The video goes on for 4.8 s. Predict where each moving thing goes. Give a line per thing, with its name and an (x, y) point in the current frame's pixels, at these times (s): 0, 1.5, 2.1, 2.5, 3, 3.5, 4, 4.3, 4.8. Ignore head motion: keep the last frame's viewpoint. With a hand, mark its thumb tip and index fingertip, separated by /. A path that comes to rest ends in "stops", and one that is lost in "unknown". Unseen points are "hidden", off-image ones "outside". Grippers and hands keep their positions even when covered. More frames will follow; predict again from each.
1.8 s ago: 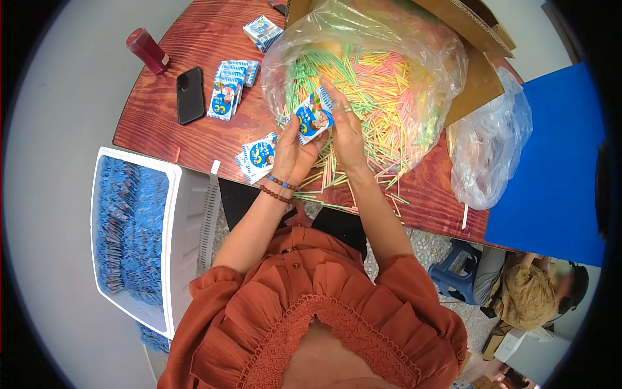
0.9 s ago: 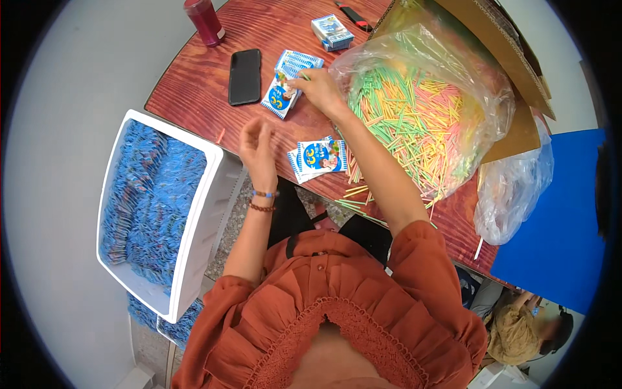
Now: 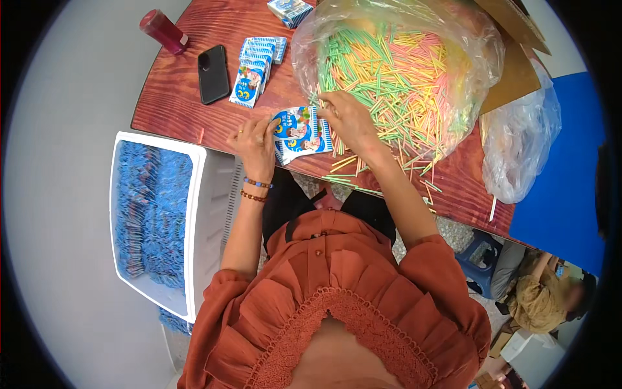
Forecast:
blue and white candy packet: (294, 124) (311, 123) (324, 129) (303, 126) (301, 126) (304, 125) (336, 104) stops
bunch of green candy straws: hidden hidden hidden hidden hidden (378, 65) (394, 77) (406, 86) (371, 91)
left hand: (273, 124)/(272, 123) (291, 115)/(301, 117) (298, 119)/(311, 123) (280, 119)/(295, 125) (280, 118)/(295, 123) (285, 116)/(301, 121) (314, 97)/(328, 105) (313, 98)/(329, 104) (314, 98)/(330, 99)
right hand: (322, 110)/(326, 100) (334, 133)/(335, 113) (335, 143)/(326, 132) (364, 95)/(368, 80) (360, 97)/(364, 86) (374, 76)/(376, 69) (396, 67)/(384, 66) (407, 79)/(393, 76) (367, 88)/(352, 78)

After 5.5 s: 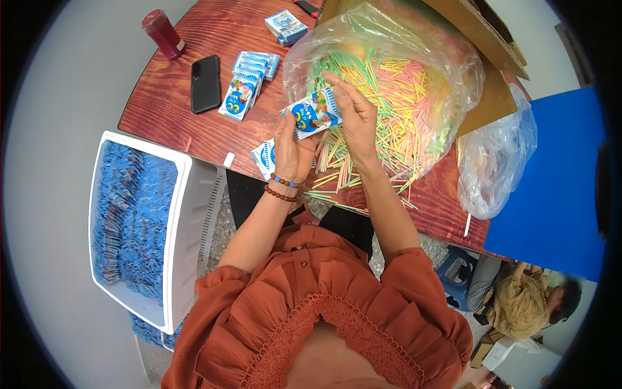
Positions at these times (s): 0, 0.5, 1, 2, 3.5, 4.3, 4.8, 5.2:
blue and white candy packet: (313, 113) (256, 111) (232, 105) stops
blue and white candy packet: (295, 158) (295, 158) (295, 158) (280, 137) (288, 137) stops
left hand: (289, 111)/(305, 103) (252, 115)/(251, 108) (271, 143)/(258, 137) (268, 128)/(267, 127) (272, 125)/(282, 132) stops
right hand: (335, 93)/(329, 78) (269, 101)/(272, 98) (276, 82)/(280, 74) (295, 131)/(296, 131) (311, 145)/(312, 140) (339, 87)/(346, 84) (344, 92)/(350, 87) (341, 88)/(343, 84)

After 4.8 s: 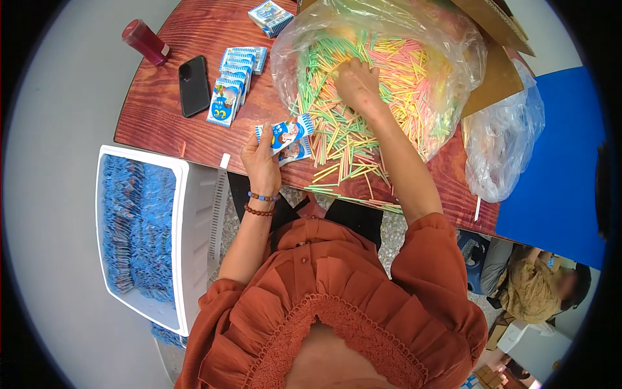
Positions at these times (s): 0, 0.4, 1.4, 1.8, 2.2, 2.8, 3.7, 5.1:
blue and white candy packet: (286, 133) (285, 131) (299, 114) (292, 118) (288, 117) (288, 105) (235, 120) (220, 112)
blue and white candy packet: (294, 151) (294, 151) (294, 151) (294, 151) (294, 151) (294, 151) (294, 151) (279, 127)
bunch of yellow candy straws: hidden hidden (381, 63) (346, 90) (319, 95) hidden hidden hidden
left hand: (266, 126)/(275, 130) (264, 126)/(273, 129) (277, 111)/(290, 118) (270, 113)/(287, 117) (264, 114)/(281, 113) (263, 106)/(280, 98) (222, 123)/(222, 114) (264, 134)/(265, 129)
right hand: (339, 78)/(345, 72) (336, 74)/(338, 70) (380, 57)/(364, 60) (340, 85)/(322, 86) (318, 93)/(308, 71) (304, 84)/(296, 64) (237, 107)/(238, 102) (293, 126)/(292, 122)

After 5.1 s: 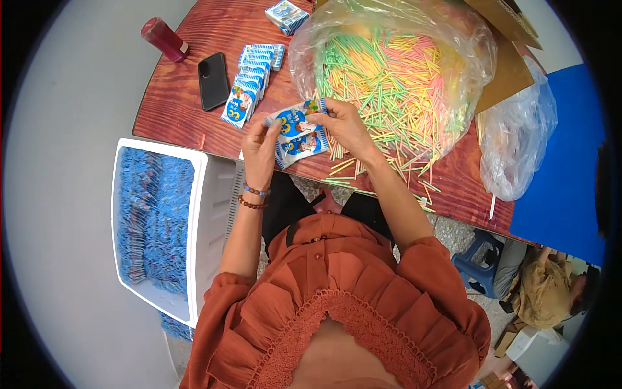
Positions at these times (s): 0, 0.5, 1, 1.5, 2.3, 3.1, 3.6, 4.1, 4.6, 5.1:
blue and white candy packet: (296, 120) (308, 132) (305, 126) (308, 127) (305, 126) (309, 117) (311, 116) (309, 111) (311, 95) (311, 92)
bunch of yellow and green candy straws: hidden hidden hidden hidden (381, 62) (364, 74) (346, 88) hidden hidden hidden
left hand: (282, 127)/(283, 122) (292, 121)/(296, 119) (282, 117)/(293, 124) (287, 119)/(295, 124) (283, 120)/(292, 122) (286, 112)/(298, 115) (286, 111)/(302, 113) (286, 108)/(298, 101) (291, 102)/(303, 94) (294, 108)/(300, 104)
right hand: (310, 119)/(309, 116) (318, 124)/(321, 128) (378, 89)/(376, 79) (378, 93)/(377, 84) (380, 59)/(372, 59) (360, 64)/(345, 74) (342, 82)/(330, 80) (331, 83)/(310, 79) (333, 97)/(338, 85) (301, 103)/(310, 104)

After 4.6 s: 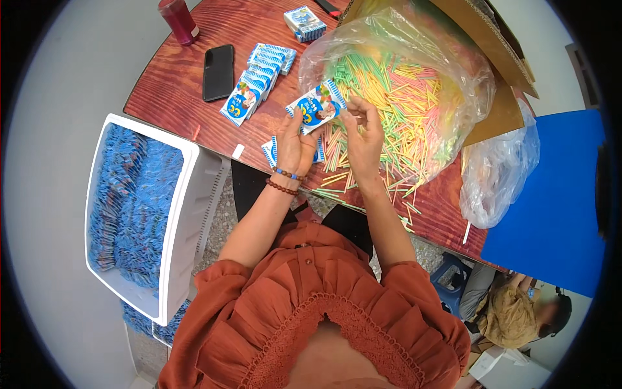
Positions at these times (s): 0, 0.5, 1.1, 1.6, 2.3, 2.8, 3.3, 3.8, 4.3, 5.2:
blue and white candy packet: (317, 106) (318, 104) (294, 116) (282, 119) (240, 107) stops
blue and white candy packet: (316, 151) (316, 151) (316, 151) (316, 151) (316, 151) (296, 144) (294, 138) (292, 135) (302, 134) (324, 134)
left hand: (296, 109)/(308, 104) (298, 116)/(305, 113) (275, 113)/(288, 111) (267, 114)/(278, 110) (246, 124)/(228, 111) (287, 140)/(274, 134) (280, 129)/(273, 130) (277, 123)/(273, 124) (291, 125)/(290, 125) (296, 119)/(304, 128)
right hand: (340, 113)/(346, 102) (306, 112)/(314, 115) (353, 92)/(352, 90) (307, 107)/(308, 98) (260, 94)/(263, 89) (312, 141)/(316, 131) (315, 138)/(319, 128) (312, 124)/(317, 116) (314, 127)/(315, 129) (328, 149)/(324, 139)

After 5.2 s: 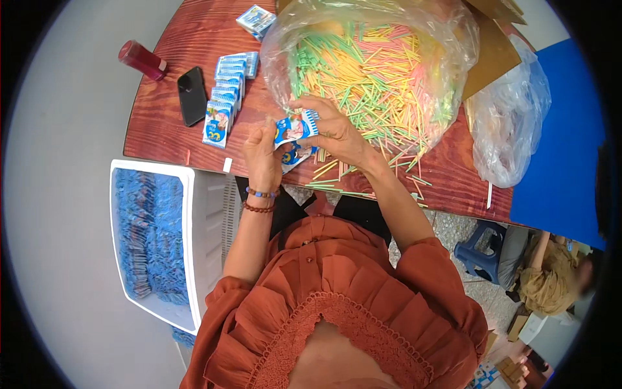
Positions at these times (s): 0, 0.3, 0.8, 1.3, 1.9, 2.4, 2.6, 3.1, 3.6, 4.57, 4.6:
blue and white candy packet: (294, 128) (285, 126) (285, 125) (289, 116) (291, 119) (287, 119) (289, 117) (252, 112) (210, 132) stops
blue and white candy packet: (296, 154) (296, 154) (296, 154) (296, 154) (296, 154) (296, 154) (296, 154) (296, 154) (296, 154) (277, 132) (272, 130)
bunch of yellow candy straws: hidden hidden hidden (357, 57) (332, 94) (330, 100) (327, 97) hidden hidden hidden hidden
left hand: (267, 120)/(278, 126) (261, 121)/(273, 129) (261, 123)/(273, 130) (266, 118)/(279, 123) (267, 116)/(281, 119) (264, 118)/(276, 120) (265, 117)/(277, 119) (240, 116)/(251, 103) (209, 144)/(199, 140) (272, 133)/(266, 133) (270, 131)/(265, 130)
right hand: (306, 142)/(299, 132) (346, 78)/(348, 73) (349, 70)/(354, 66) (357, 50)/(346, 51) (336, 87)/(320, 76) (335, 93)/(324, 80) (324, 93)/(316, 79) (268, 95)/(264, 75) (219, 116)/(220, 103) (291, 122)/(294, 114) (291, 122)/(294, 116)

